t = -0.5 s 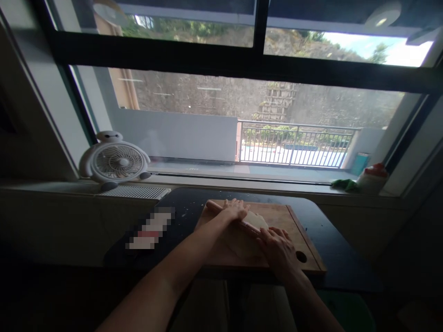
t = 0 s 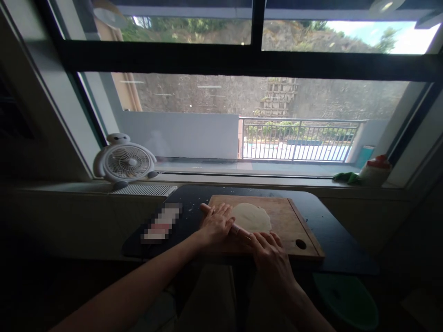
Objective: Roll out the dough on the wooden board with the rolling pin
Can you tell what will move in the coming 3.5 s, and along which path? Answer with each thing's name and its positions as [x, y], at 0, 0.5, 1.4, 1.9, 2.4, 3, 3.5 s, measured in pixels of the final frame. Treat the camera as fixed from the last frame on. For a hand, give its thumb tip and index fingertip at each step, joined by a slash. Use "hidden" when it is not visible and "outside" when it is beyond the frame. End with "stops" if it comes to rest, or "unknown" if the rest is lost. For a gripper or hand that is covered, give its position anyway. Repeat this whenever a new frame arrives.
wooden rolling pin: [237, 230] [247, 216] [248, 211] [237, 226] [240, 208] [237, 215] [237, 213]
left hand: [235, 218]/[233, 208] [254, 200]/[251, 197] [251, 212]/[252, 196] [239, 216]/[239, 205] [243, 193]/[238, 190] [238, 204]/[235, 198] [237, 202]/[236, 199]
right hand: [259, 247]/[248, 235] [266, 227]/[262, 220] [269, 221]/[264, 215] [257, 235]/[253, 236] [256, 195]/[258, 199] [252, 205]/[255, 206] [252, 201]/[255, 200]

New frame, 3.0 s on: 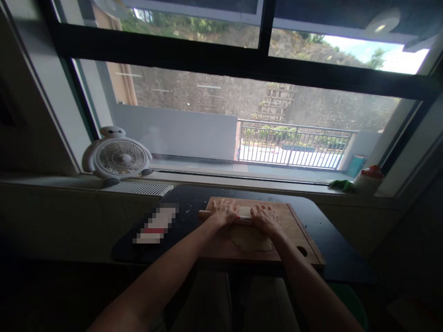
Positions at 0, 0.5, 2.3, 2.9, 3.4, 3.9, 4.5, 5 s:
left hand: [239, 207]/[234, 201] [238, 205]/[236, 202] [241, 205]/[238, 204] [244, 212]/[240, 210] [243, 209]/[240, 207] [244, 210]/[241, 206] [244, 220]/[242, 219] [242, 213]/[243, 213]
right hand: [254, 209]/[256, 210] [253, 205]/[255, 204] [254, 203]/[256, 204] [255, 209]/[255, 213] [254, 207]/[255, 210] [254, 207]/[255, 211] [256, 219]/[256, 218] [250, 205]/[251, 205]

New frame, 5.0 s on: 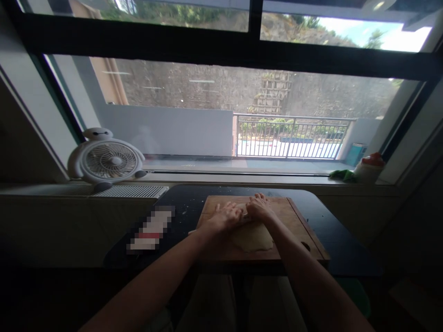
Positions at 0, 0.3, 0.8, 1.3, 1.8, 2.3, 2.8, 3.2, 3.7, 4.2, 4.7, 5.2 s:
wooden rolling pin: [230, 221] [231, 221] [234, 223] [234, 220] [236, 220] [236, 227] [231, 224] [231, 232] [227, 224] [229, 232] stops
flat pale dough: [252, 231] [251, 229] [249, 227] [251, 227] [249, 225] [249, 225] [249, 226] [245, 226] [248, 227] [244, 228] stops
left hand: [241, 211]/[241, 210] [243, 211]/[241, 209] [245, 213]/[243, 214] [245, 208]/[241, 209] [246, 210]/[244, 212] [247, 221]/[246, 217] [236, 219]/[233, 218] [235, 238]/[233, 231] [225, 229]/[221, 222] [221, 232]/[222, 230] [222, 227]/[224, 225] [224, 225]/[225, 220]
right hand: [249, 202]/[250, 201] [252, 206]/[252, 207] [257, 217]/[257, 214] [256, 208]/[255, 212] [256, 211]/[256, 209] [258, 224]/[256, 216] [256, 199]/[254, 198] [258, 220]/[255, 210] [252, 201]/[250, 197] [255, 218]/[253, 211] [250, 207]/[249, 204] [250, 214]/[250, 212]

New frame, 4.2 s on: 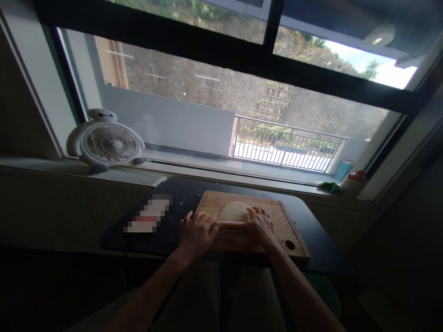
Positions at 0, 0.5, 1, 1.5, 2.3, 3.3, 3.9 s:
wooden rolling pin: [224, 225] [222, 223] [223, 226] [224, 223] [223, 218] [233, 214] [227, 208]
left hand: [218, 224]/[218, 222] [219, 220]/[220, 218] [221, 218]/[221, 214] [219, 214]/[220, 212] [220, 207]/[220, 208] [238, 203]/[236, 205] [235, 196]/[229, 199]
right hand: [249, 215]/[247, 210] [245, 205]/[244, 203] [245, 212]/[244, 210] [241, 214]/[239, 212] [248, 204]/[245, 198] [255, 209]/[254, 209] [245, 197]/[246, 201]

